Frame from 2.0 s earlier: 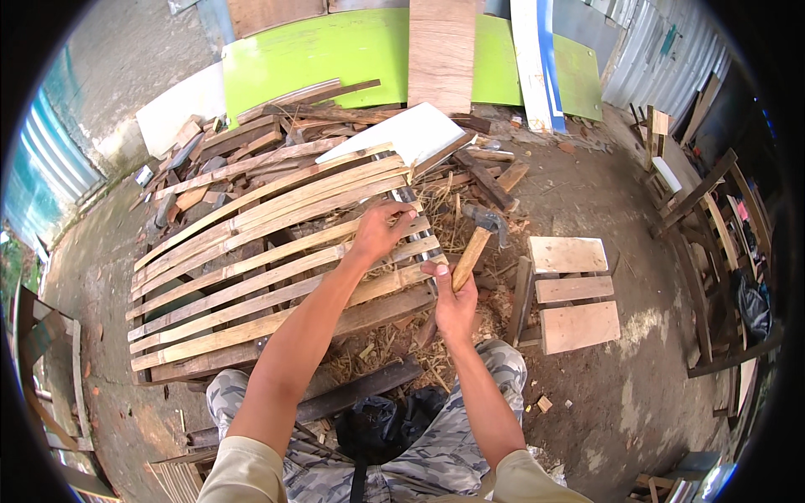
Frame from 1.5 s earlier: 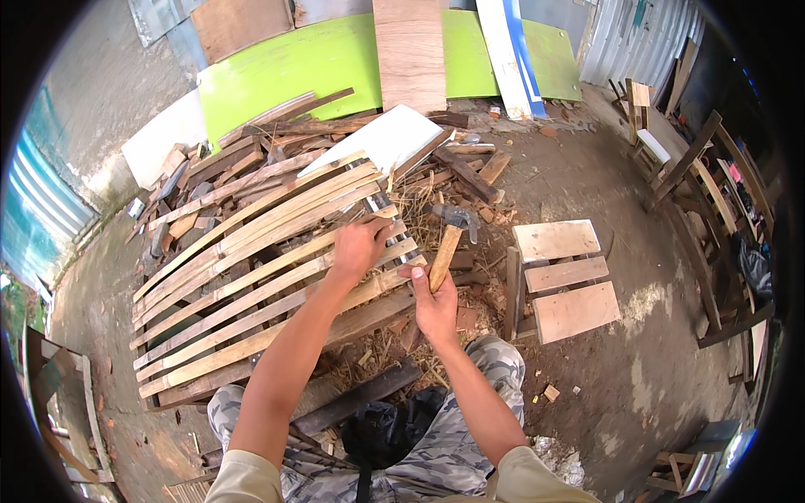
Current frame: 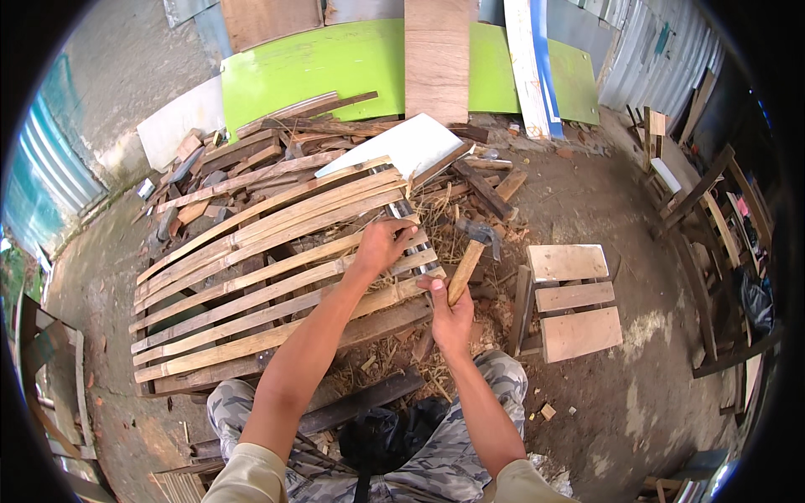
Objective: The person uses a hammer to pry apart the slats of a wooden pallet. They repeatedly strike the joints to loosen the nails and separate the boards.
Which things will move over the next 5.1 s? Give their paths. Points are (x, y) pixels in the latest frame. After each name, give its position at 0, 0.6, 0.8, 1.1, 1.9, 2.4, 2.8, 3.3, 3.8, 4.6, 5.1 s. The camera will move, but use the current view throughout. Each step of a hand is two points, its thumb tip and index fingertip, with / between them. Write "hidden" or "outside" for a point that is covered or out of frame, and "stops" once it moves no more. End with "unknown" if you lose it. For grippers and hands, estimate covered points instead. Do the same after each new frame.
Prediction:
claw hammer with wooden handle: (467, 265) (467, 266) (468, 257) (464, 236) (443, 227) (437, 236) (446, 229) (443, 232) (443, 242) (445, 236) (436, 238)
right hand: (437, 279)/(437, 285) (437, 280)/(437, 281) (443, 271)/(437, 281) (454, 256)/(465, 269) (440, 250)/(455, 254) (438, 255)/(451, 259) (437, 257)/(450, 261) (439, 258)/(451, 261) (441, 263)/(455, 268) (444, 258)/(458, 261) (438, 258)/(450, 261)

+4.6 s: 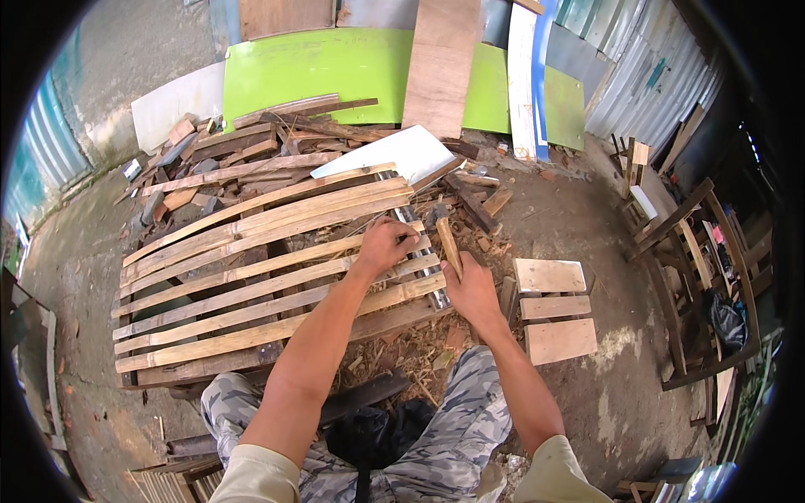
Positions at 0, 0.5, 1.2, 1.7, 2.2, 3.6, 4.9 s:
claw hammer with wooden handle: (448, 243) (440, 244) (442, 238) (443, 248) (449, 250) (452, 224) (464, 227)
left hand: (417, 241)/(414, 238) (418, 241)/(414, 237) (417, 242)/(414, 238) (405, 236)/(411, 231) (396, 232)/(407, 223) (388, 231)/(395, 219) (389, 226)/(394, 217)
right hand: (447, 264)/(458, 267) (441, 262)/(451, 266) (441, 259)/(453, 266) (440, 265)/(451, 270) (446, 268)/(460, 272) (449, 247)/(463, 252) (447, 253)/(460, 262)

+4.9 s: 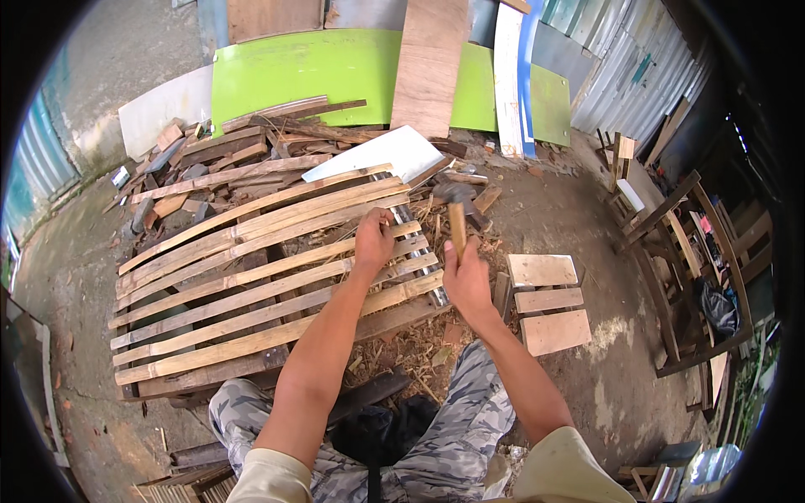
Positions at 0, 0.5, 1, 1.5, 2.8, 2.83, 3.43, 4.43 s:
claw hammer with wooden handle: (458, 226) (439, 238) (436, 256) (441, 239) (393, 352) (390, 353) (364, 361) (381, 336)
left hand: (383, 227)/(388, 219) (383, 226)/(387, 219) (382, 222)/(386, 216) (380, 220)/(384, 214) (328, 317)/(311, 292) (323, 322)/(303, 296) (334, 399)/(327, 383) (358, 427)/(357, 432)
right hand: (443, 252)/(455, 260) (439, 256)/(453, 264) (439, 257)/(452, 267) (435, 262)/(448, 272) (389, 361)/(403, 358) (384, 364)/(398, 359) (358, 374)/(371, 370) (370, 350)/(384, 353)

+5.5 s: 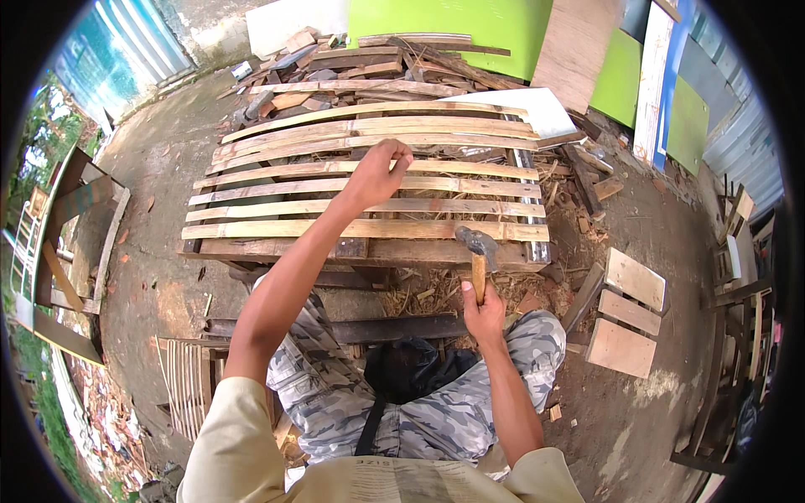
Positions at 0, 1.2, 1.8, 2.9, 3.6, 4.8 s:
claw hammer with wooden handle: (478, 273) (487, 288) (486, 289) (489, 284) stops
long bamboo slat: (362, 141) (374, 144) (377, 152) (384, 149) stops
left hand: (409, 158)/(408, 153) (396, 138)/(397, 132) (412, 140)/(411, 134) (466, 136)/(464, 132) (506, 139)/(507, 135) (516, 151)/(509, 148)
right hand: (463, 284)/(473, 292) (473, 298)/(487, 309) (474, 296)/(486, 306) (478, 291)/(485, 299) stops

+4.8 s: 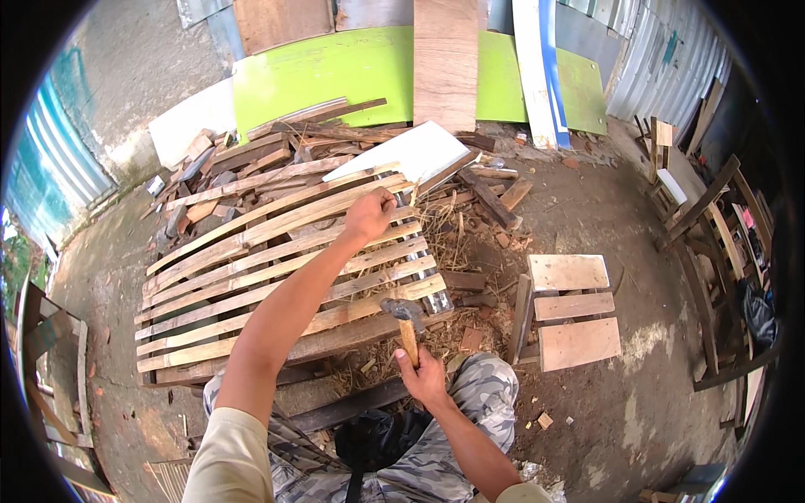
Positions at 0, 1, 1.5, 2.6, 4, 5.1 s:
claw hammer with wooden handle: (409, 338) (434, 311) (426, 192) (419, 208) (417, 200) (422, 197)
right hand: (398, 351)/(408, 360) (420, 328)/(422, 342) (423, 210)/(440, 218) (422, 225)/(437, 229) stops

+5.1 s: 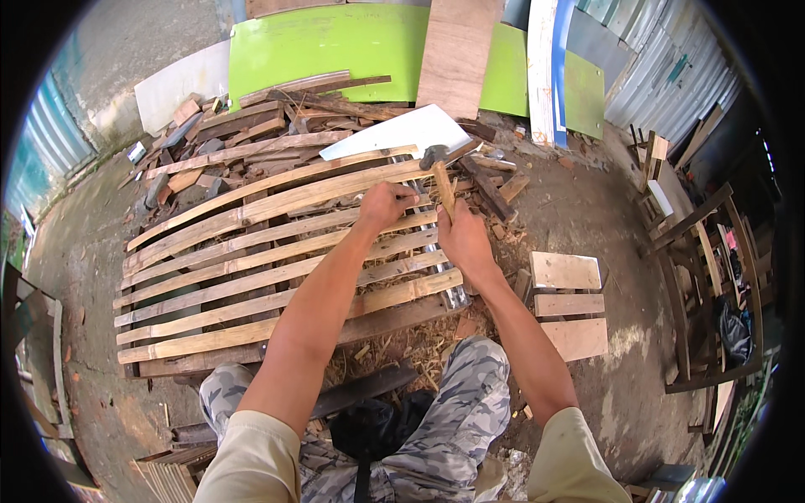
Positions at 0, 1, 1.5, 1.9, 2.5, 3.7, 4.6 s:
claw hammer with wooden handle: (444, 187) (445, 188) (446, 163) (442, 170) (446, 204) (454, 165) (436, 179)
left hand: (419, 200)/(414, 194) (415, 201)/(411, 199) (404, 196)/(378, 212) (396, 193)/(378, 212) (406, 193)/(387, 213) (393, 188)/(376, 206) (394, 190)/(377, 205)
right hand: (438, 215)/(451, 218) (441, 209)/(455, 217) (442, 190)/(457, 199) (441, 198)/(454, 202) (445, 224)/(460, 234) (440, 191)/(451, 207) (432, 200)/(440, 212)

